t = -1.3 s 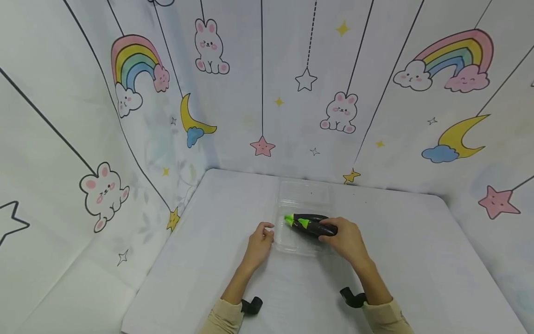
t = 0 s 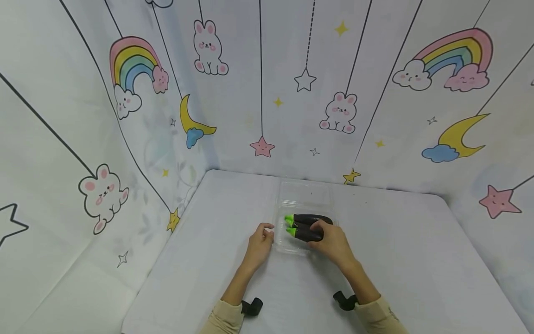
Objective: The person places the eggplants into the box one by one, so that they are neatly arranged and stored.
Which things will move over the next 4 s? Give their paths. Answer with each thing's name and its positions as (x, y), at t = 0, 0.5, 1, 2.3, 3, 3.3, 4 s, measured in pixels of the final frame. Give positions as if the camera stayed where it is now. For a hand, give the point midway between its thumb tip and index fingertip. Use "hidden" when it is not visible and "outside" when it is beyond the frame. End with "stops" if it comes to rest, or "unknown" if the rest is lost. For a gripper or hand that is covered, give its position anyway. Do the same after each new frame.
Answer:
dark eggplant with green stem: (305, 235) (304, 240) (304, 239) (311, 244) stops
left hand: (275, 231) (275, 230) (275, 231) (267, 223) (272, 209) (273, 206) (279, 200)
right hand: (312, 238) (310, 242) (310, 242) (333, 220) (344, 209) (342, 207) (338, 207)

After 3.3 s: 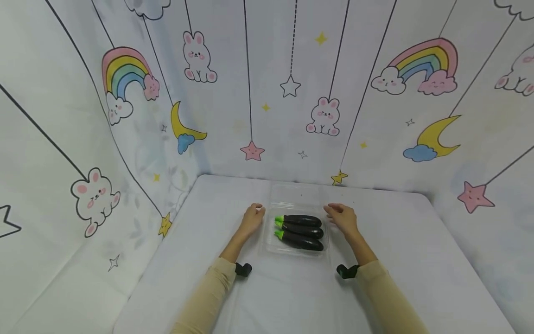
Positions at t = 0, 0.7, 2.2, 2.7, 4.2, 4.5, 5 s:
right hand: (329, 206) (326, 207) (326, 208) (328, 212) (332, 216) (332, 217) (336, 225)

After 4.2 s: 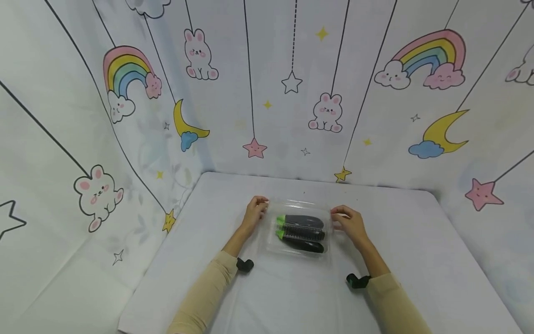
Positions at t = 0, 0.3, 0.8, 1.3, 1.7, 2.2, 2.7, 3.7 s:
left hand: (269, 201) (265, 203) (262, 210) (260, 219) (262, 231) (265, 242) stops
right hand: (334, 213) (335, 215) (338, 223) (337, 234) (337, 243) (334, 253) stops

